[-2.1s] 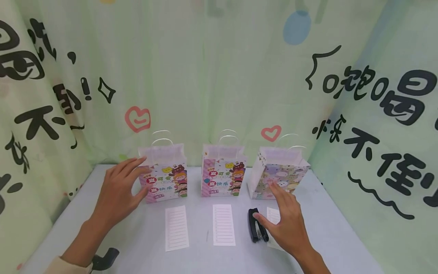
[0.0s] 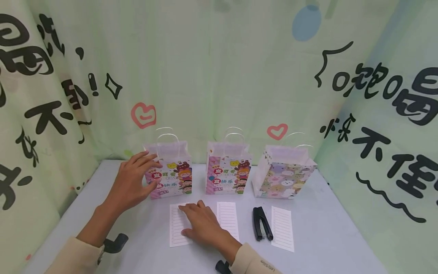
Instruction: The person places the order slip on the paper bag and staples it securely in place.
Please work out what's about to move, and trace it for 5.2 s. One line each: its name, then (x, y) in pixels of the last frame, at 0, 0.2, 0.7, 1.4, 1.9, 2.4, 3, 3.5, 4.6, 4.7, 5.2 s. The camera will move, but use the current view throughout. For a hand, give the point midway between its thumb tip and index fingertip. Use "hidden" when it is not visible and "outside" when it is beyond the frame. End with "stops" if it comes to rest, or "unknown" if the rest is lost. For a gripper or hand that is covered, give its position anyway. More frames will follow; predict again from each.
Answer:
white lined order slip: (179, 224) (179, 224) (179, 225) (179, 221) (178, 199) (174, 186) (171, 181) (169, 174) stops
right hand: (187, 218) (187, 218) (187, 219) (188, 215) (185, 197) (181, 185) (179, 179) (197, 182) (251, 198) (254, 199) (260, 205)

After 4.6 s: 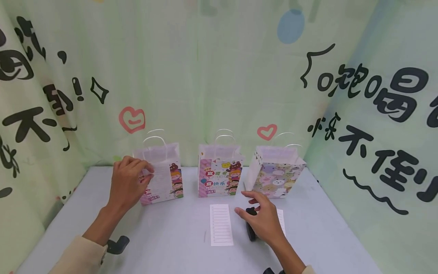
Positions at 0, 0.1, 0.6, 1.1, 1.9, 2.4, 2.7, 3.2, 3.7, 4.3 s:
black stapler: (251, 225) (251, 225) (251, 225) (253, 222) (247, 218) (233, 208) (222, 202) (208, 196) (194, 186) (181, 174)
right hand: (244, 199) (247, 200) (253, 205) (252, 213) (249, 217) (234, 206) (225, 201) (210, 195) (198, 186) (186, 176)

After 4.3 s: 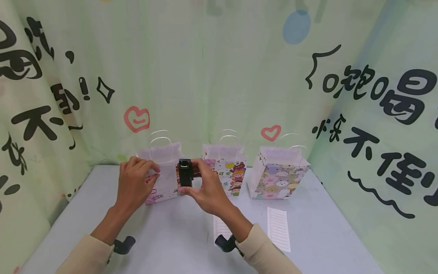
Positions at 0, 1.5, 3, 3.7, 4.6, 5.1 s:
black stapler: (185, 174) (164, 159) (188, 151) (215, 174) (241, 205) (246, 214)
right hand: (189, 176) (168, 162) (189, 156) (216, 177) (243, 202) (249, 212)

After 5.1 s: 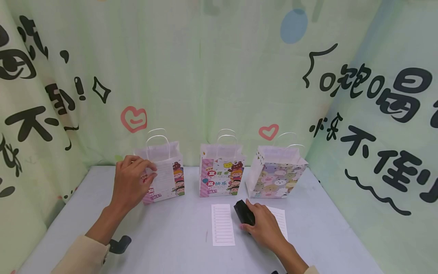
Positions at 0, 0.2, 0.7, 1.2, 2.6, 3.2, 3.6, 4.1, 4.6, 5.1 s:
white lined order slip: (222, 225) (222, 225) (222, 225) (222, 225) (222, 225) (221, 226) (221, 224) (221, 225) (222, 223) (224, 203)
black stapler: (245, 214) (245, 216) (246, 219) (260, 223) stops
left hand: (163, 172) (162, 172) (163, 172) (187, 173) (216, 165) (217, 167) stops
right hand: (248, 211) (248, 214) (249, 216) (246, 211) (228, 216) (226, 217) (227, 217) (225, 213) (226, 214) (228, 199)

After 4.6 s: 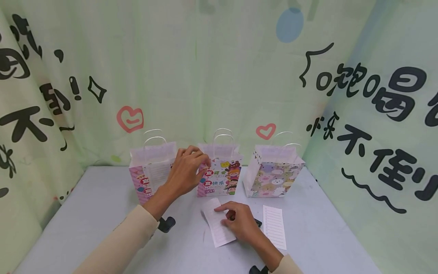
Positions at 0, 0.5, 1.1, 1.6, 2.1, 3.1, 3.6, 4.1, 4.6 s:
white lined order slip: (218, 222) (219, 202) (217, 182) (215, 179) (215, 174) stops
black stapler: (258, 223) (258, 223) (258, 223) (258, 223) (258, 223) (258, 223) (244, 221) (240, 214) (237, 200)
right hand: (224, 213) (225, 198) (226, 180) (224, 176) (232, 183) (243, 213) (245, 222) (242, 214) (238, 199)

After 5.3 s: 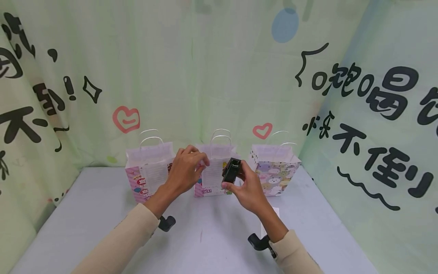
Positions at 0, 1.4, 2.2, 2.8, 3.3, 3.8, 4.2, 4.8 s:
black stapler: (232, 171) (221, 154) (221, 154) (239, 158) (242, 172) (246, 181) (257, 189) (278, 200)
right hand: (231, 173) (221, 155) (221, 156) (239, 157) (243, 171) (250, 179) (259, 187) (279, 196)

